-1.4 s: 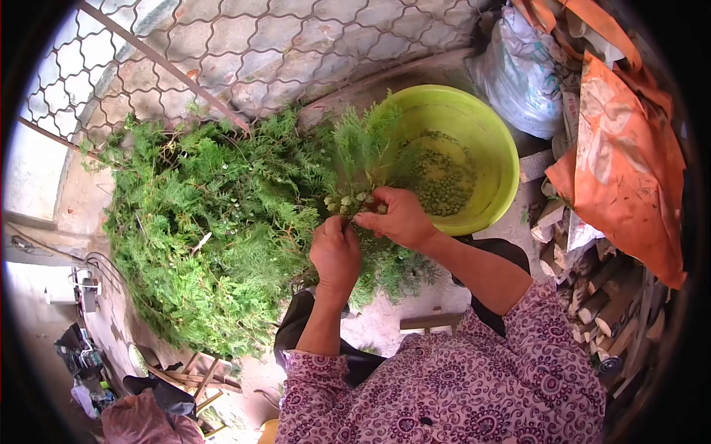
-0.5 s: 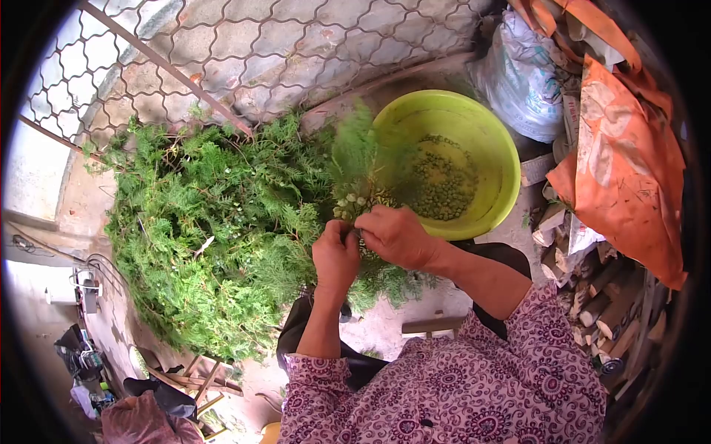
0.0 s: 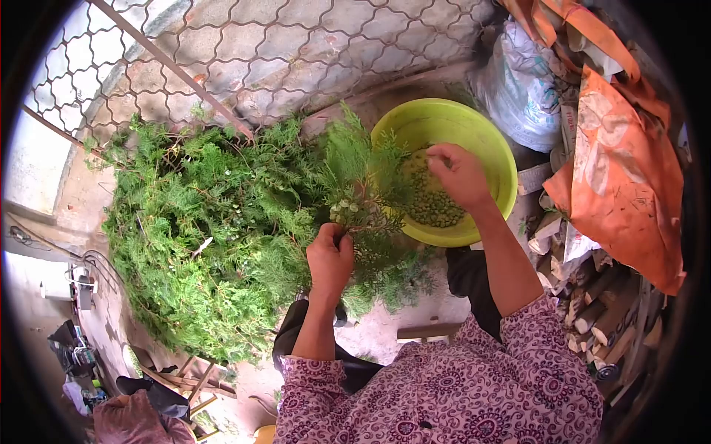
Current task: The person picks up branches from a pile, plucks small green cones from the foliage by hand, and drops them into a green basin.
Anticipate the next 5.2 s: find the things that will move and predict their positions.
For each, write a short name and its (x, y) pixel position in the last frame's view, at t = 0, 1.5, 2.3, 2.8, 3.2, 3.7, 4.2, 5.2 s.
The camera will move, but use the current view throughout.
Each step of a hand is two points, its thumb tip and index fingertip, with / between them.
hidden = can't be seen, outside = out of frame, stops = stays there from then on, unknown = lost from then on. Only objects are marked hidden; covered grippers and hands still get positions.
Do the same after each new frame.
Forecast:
large forked cypress branch: (353, 202) (362, 223) (375, 209) (368, 218) (367, 221) (351, 229) (346, 233) (340, 237)
left hand: (346, 237)/(342, 233) (353, 239)/(346, 237) (371, 229)/(363, 227) (359, 232)/(357, 230) (360, 235)/(359, 232) (360, 247)/(362, 245) (355, 247)/(353, 243) (362, 258)/(361, 253)
right hand: (434, 159)/(434, 157) (451, 142)/(451, 137) (388, 204)/(399, 195) (397, 195)/(402, 197) (384, 208)/(395, 201) (391, 200)/(391, 200) (391, 198)/(392, 202) (374, 244)/(373, 232)

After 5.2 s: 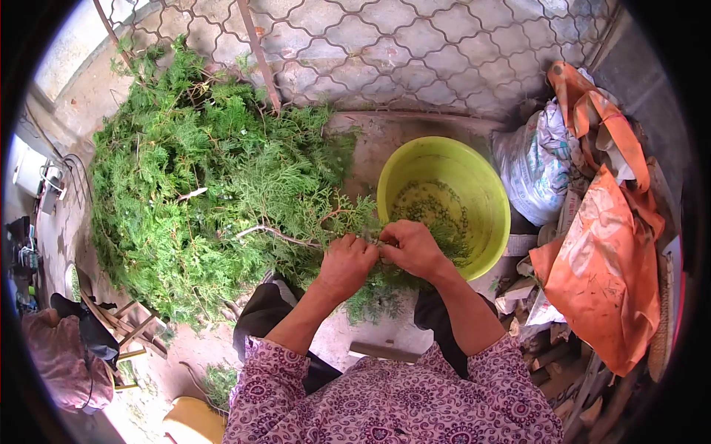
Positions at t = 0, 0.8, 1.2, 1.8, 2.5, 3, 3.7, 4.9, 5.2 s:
large forked cypress branch: (353, 233) (370, 240) (350, 231) (356, 235) (355, 237) (353, 240) (323, 247) (241, 399) hidden
left hand: (367, 260)/(367, 255) (369, 250)/(371, 239) (363, 230)/(362, 227) (368, 227)/(370, 228) (362, 229)/(364, 231) (369, 232)/(367, 234) (287, 213)/(298, 220) (192, 390)/(179, 383) (257, 259)/(249, 235)
right hand: (384, 250)/(387, 239) (466, 197)/(467, 188) (439, 213)/(436, 208) (385, 235)/(374, 222) (392, 223)/(378, 221) (381, 237)/(377, 234) (467, 194)/(470, 193) (434, 234)/(437, 234) (389, 270)/(389, 269)

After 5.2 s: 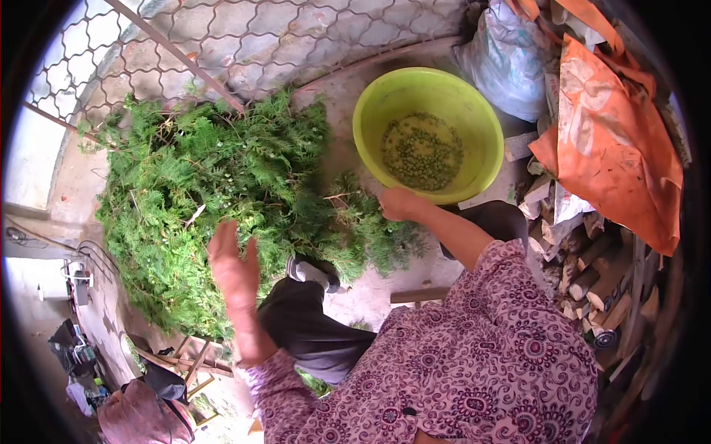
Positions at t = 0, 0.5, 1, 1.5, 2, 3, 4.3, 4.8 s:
small bushy cypress sprig: (375, 222) (375, 222) (373, 217) (375, 176) (371, 160) (359, 159) (353, 169) (348, 183)
left hand: (250, 239)/(235, 221) (315, 223)/(305, 205) (334, 222)/(325, 199) (364, 220)/(367, 177) (370, 186)/(368, 169) (354, 175)/(357, 171) stops
right hand: (389, 209)/(390, 209) (396, 237)/(395, 237) (365, 210)/(375, 210) (374, 142)/(361, 154) (385, 126)/(364, 127) (369, 159)/(371, 167) (366, 145)/(368, 139) (362, 162)/(364, 157)

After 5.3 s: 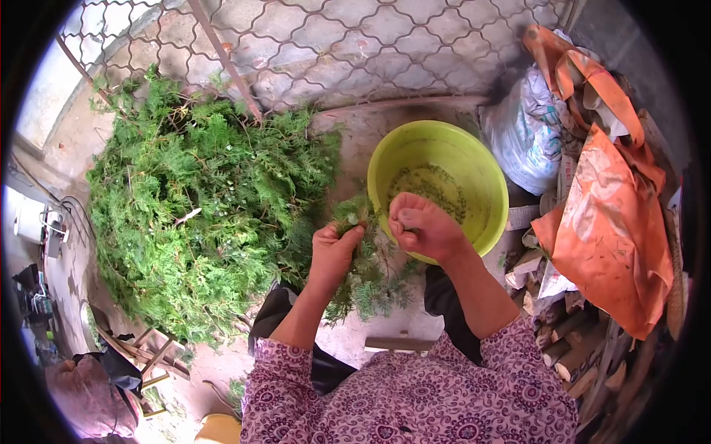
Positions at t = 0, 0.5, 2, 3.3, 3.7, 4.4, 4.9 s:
small bushy cypress sprig: (351, 235) (359, 249) hidden hidden hidden hidden hidden
cypress sprig with long bare stem: hidden hidden (357, 244) (344, 239) (348, 245) (274, 236) (251, 253)
left hand: (361, 226)/(365, 220) (373, 233)/(378, 232) (266, 300)/(250, 278) (326, 302)/(326, 279) (320, 295)/(318, 270) (282, 247)/(288, 246) (258, 261)/(263, 256)
right hand: (398, 218)/(391, 212) (384, 221)/(383, 221) (387, 275)/(386, 271) (337, 272)/(341, 279) (336, 271)/(338, 276) (312, 296)/(318, 299) (355, 236)/(355, 232)

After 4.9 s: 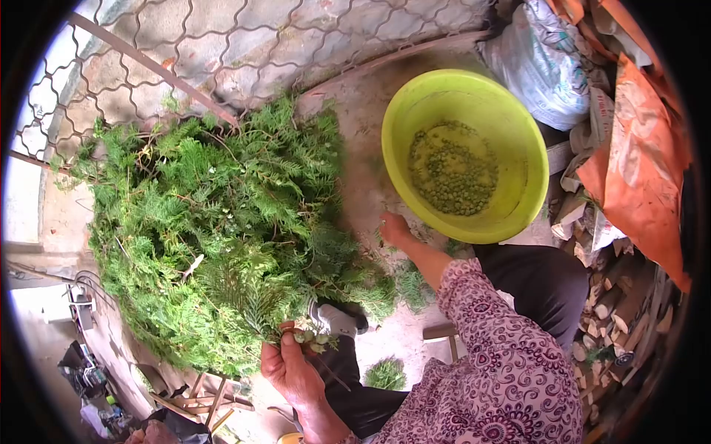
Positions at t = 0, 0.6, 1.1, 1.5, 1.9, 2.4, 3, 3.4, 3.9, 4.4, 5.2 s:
cypress sprig with long bare stem: (272, 320) (267, 314) (271, 289) (272, 283) (277, 277) (338, 273) (364, 248) (390, 258) (398, 256) (398, 274) (380, 264)
left hand: (285, 335)/(289, 326) (280, 332)/(286, 322) (276, 318)/(288, 315) (283, 313)/(294, 318) (289, 306)/(299, 304) (351, 289)/(359, 299) (382, 266)/(387, 257) (408, 277)/(408, 260) (423, 281)/(419, 270) (424, 296)/(419, 286) (405, 273)/(399, 263)
right hand: (384, 226)/(384, 221) (386, 262)/(387, 262) (387, 314)/(390, 313) (404, 269)/(402, 271) (432, 220)/(432, 216) (437, 271)/(430, 256) (423, 294)/(427, 280) (451, 285)/(447, 283) (452, 269)/(447, 262) (449, 280)/(445, 284) (430, 293)/(428, 274)

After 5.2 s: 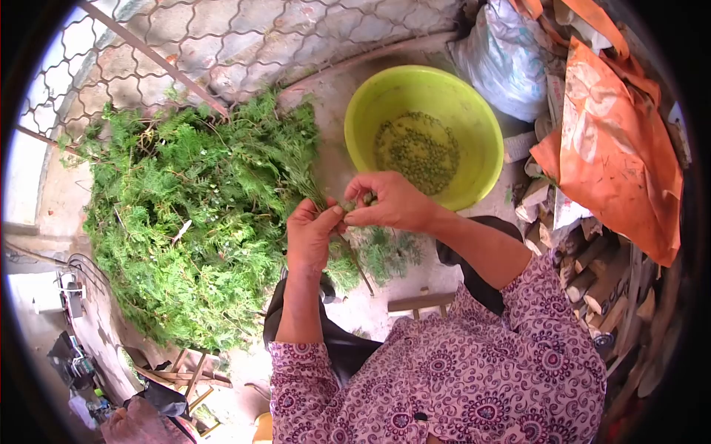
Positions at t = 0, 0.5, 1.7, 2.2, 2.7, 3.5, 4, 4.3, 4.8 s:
cypress sprig with long bare stem: (322, 205) (316, 200) (350, 192) (346, 185) (316, 194) (333, 194) (336, 202) (328, 213) (326, 209)
left hand: (338, 208)/(334, 201) (336, 222)/(328, 211) (363, 221)/(364, 211) (328, 193)/(343, 192) (324, 196)/(322, 192) (339, 198)/(341, 191) (342, 204)/(339, 196) (324, 206)/(320, 205) (323, 206)/(321, 207)
right hand: (352, 218)/(353, 206) (371, 197)/(372, 207) (354, 212)/(360, 207) (350, 204)/(347, 204) (366, 181)/(368, 176) (351, 194)/(354, 179) (362, 193)/(358, 192) (372, 169)/(368, 173) (347, 206)/(350, 202)

